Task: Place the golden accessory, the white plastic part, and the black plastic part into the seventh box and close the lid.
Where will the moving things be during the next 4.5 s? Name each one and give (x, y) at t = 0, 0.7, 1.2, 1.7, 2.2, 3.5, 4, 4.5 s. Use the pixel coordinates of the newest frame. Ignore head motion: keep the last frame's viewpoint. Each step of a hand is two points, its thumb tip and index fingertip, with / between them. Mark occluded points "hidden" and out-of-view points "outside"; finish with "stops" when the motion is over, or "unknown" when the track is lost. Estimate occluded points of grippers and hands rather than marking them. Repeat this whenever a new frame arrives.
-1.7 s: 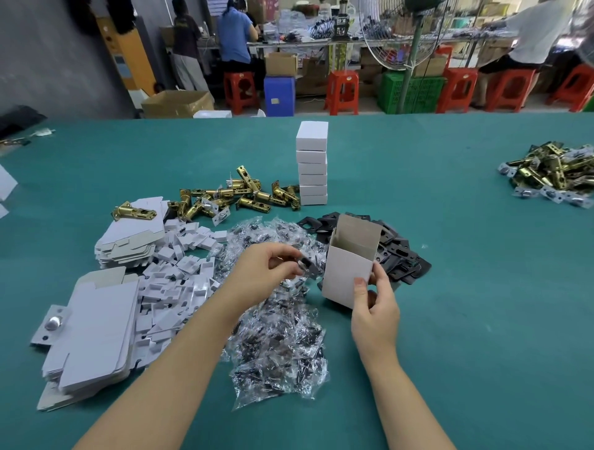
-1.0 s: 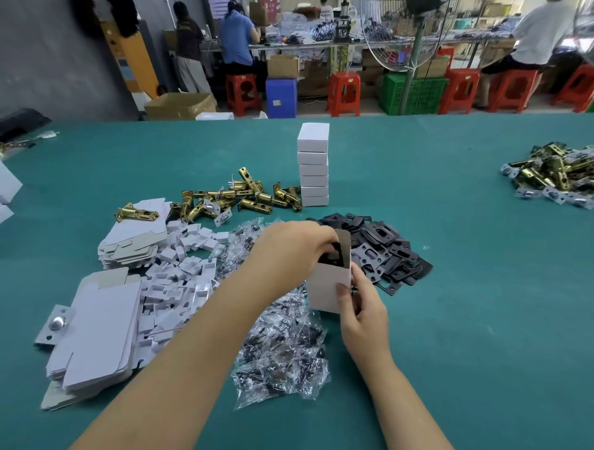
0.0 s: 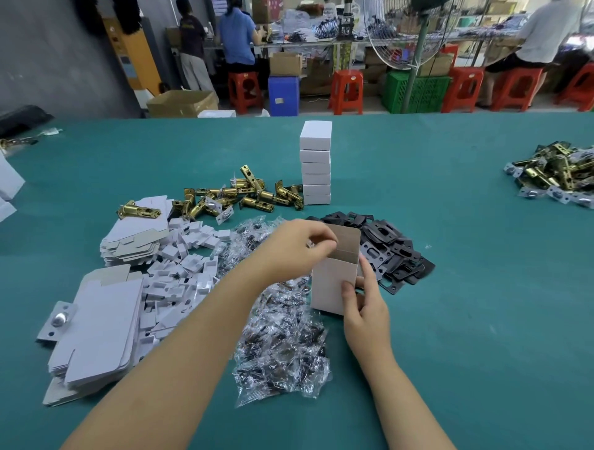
small clear bag of screws: hidden hidden (269, 276) (277, 283) (279, 299) hidden hidden hidden
left hand: (334, 241)/(338, 246) (269, 296)/(266, 285) (271, 262)/(271, 263) (270, 273)/(282, 274) (279, 294)/(271, 296) (336, 247)/(351, 257) (309, 242)/(310, 224) (324, 251)/(340, 244)
right hand: (344, 281)/(358, 252) (347, 286)/(354, 255) (343, 286)/(358, 250) (349, 290)/(348, 257) (349, 290)/(348, 256) (345, 286)/(359, 252) (349, 289)/(348, 261) (351, 287)/(347, 261)

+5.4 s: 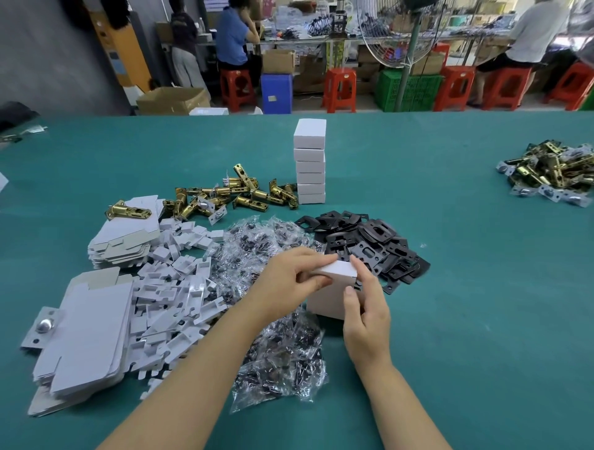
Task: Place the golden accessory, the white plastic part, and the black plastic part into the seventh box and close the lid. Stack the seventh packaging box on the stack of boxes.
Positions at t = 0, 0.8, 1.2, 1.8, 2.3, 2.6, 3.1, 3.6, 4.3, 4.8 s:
small white cardboard box: (333, 290) (330, 294) (330, 294) (331, 285) (331, 272) (350, 288) (329, 282) (302, 141) (312, 120) (311, 120)
left hand: (327, 277)/(336, 252) (323, 274)/(341, 262) (322, 277)/(338, 263) (322, 283)/(335, 258) (320, 280)/(321, 252) (334, 317)/(346, 289) (308, 290)/(312, 296) (288, 154)/(289, 164) (301, 117)/(293, 124) (294, 137)/(297, 145)
right hand: (347, 286)/(350, 256) (351, 283)/(346, 266) (352, 284)/(343, 272) (338, 284)/(349, 261) (375, 266)/(354, 264) (358, 272)/(347, 267) (359, 269)/(359, 258) (333, 259)/(329, 248) (327, 262)/(320, 257) (327, 264)/(321, 259)

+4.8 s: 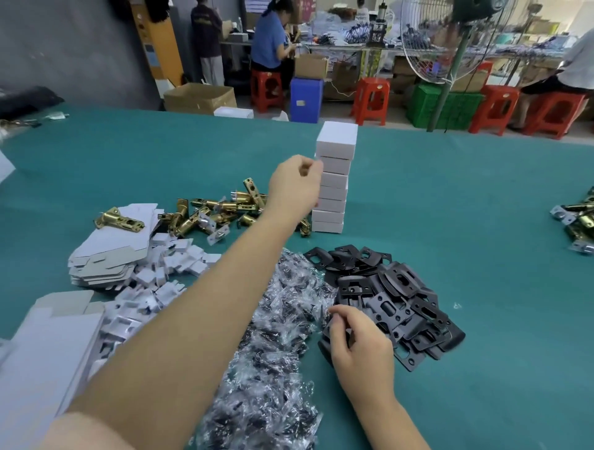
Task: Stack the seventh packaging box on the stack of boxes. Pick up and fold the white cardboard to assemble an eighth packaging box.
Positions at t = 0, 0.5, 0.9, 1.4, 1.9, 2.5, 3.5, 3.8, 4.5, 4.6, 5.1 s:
small white cardboard box: (48, 357) (48, 357) (48, 357) (48, 357) (26, 325) (229, 357) (272, 390) (261, 395) (271, 380) (270, 375) (276, 335)
left hand: (313, 161)/(316, 170) (119, 320)/(110, 306) (91, 343)/(66, 329) (65, 340)/(65, 348) (52, 347)/(66, 322) (206, 333)/(216, 314) (271, 369)/(258, 317) (276, 372)/(248, 334) (276, 362)/(247, 350) (271, 357)/(253, 329) (263, 305)/(268, 294)
right hand: (335, 319)/(328, 312) (330, 315)/(329, 333) (329, 333)/(332, 358) (336, 361)/(331, 366) (333, 363)/(329, 371) (322, 360)/(317, 340) (289, 364)/(274, 328) (278, 390)/(275, 328) (263, 373)/(270, 314) (273, 351)/(271, 312) (279, 325)/(282, 312)

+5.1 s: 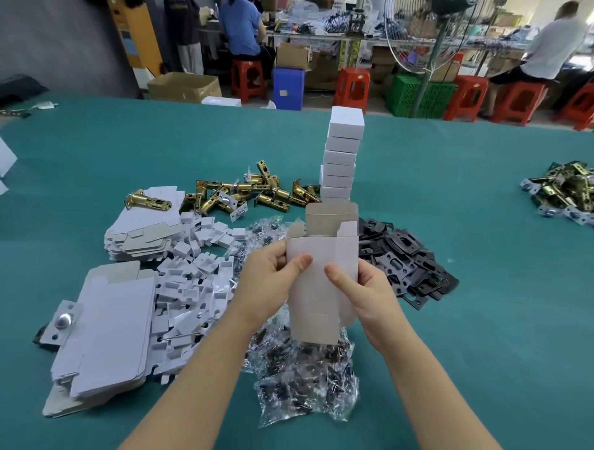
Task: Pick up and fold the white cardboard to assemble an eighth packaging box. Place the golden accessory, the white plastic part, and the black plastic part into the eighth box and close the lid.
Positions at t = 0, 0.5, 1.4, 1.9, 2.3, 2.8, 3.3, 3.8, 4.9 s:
small white cardboard box: (321, 276) (312, 278) (317, 315) (322, 337) (316, 317) (316, 318) (327, 319) (318, 289) (320, 256)
left hand: (308, 255)/(311, 245) (300, 249)/(290, 219) (300, 267)/(295, 252) (309, 270)/(310, 277) (290, 261)/(304, 253) (285, 263)/(300, 253) (298, 269)/(316, 251) (285, 257)/(301, 258) (245, 193)/(237, 184)
right hand: (324, 267)/(321, 261) (327, 260)/(337, 221) (326, 274)/(335, 256) (320, 284)/(312, 274) (318, 289)/(310, 267) (318, 291)/(309, 268) (322, 287)/(317, 267) (308, 295)/(310, 270) (325, 268)/(331, 246)

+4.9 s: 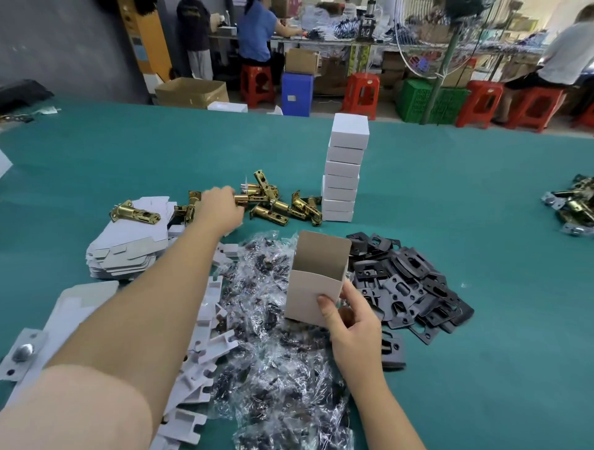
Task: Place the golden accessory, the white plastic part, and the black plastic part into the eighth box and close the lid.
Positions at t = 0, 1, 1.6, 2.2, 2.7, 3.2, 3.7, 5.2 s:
small white cardboard box: (316, 281) (313, 280) (315, 286) (330, 278) (324, 278) (316, 281) (317, 281) hidden
golden door latch: hidden (248, 179) (319, 239) hidden hidden hidden hidden hidden
left hand: (239, 206)/(231, 196) (253, 191)/(242, 176) (322, 236)/(321, 215) (330, 250)/(321, 256) (215, 279)/(220, 271) (218, 310)/(208, 290) (204, 301)/(220, 281) unknown
right hand: (320, 296)/(328, 270) (316, 296)/(328, 265) (322, 291)/(324, 269) (335, 289)/(343, 266) (335, 292)/(351, 264) (327, 296)/(342, 266) (327, 295)/(339, 267) unknown

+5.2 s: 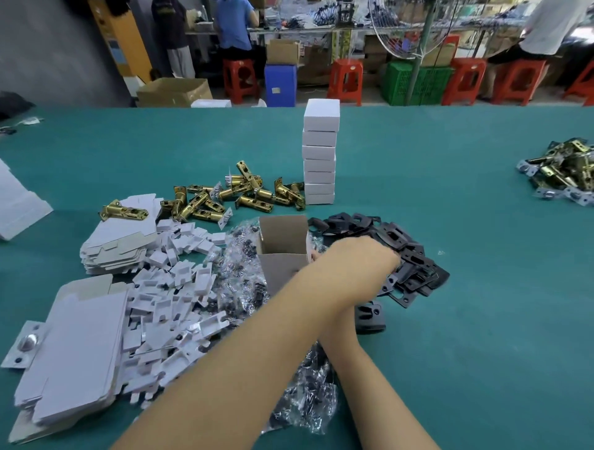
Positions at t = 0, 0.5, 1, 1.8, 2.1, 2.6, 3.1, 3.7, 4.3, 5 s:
small white cardboard box: hidden hidden (295, 291) (295, 264) (296, 267) (294, 263) (300, 268) (300, 268) (315, 253) (305, 254)
black plastic plate: hidden hidden (370, 207) (296, 224) (303, 231) (290, 226) (307, 249) hidden hidden hidden

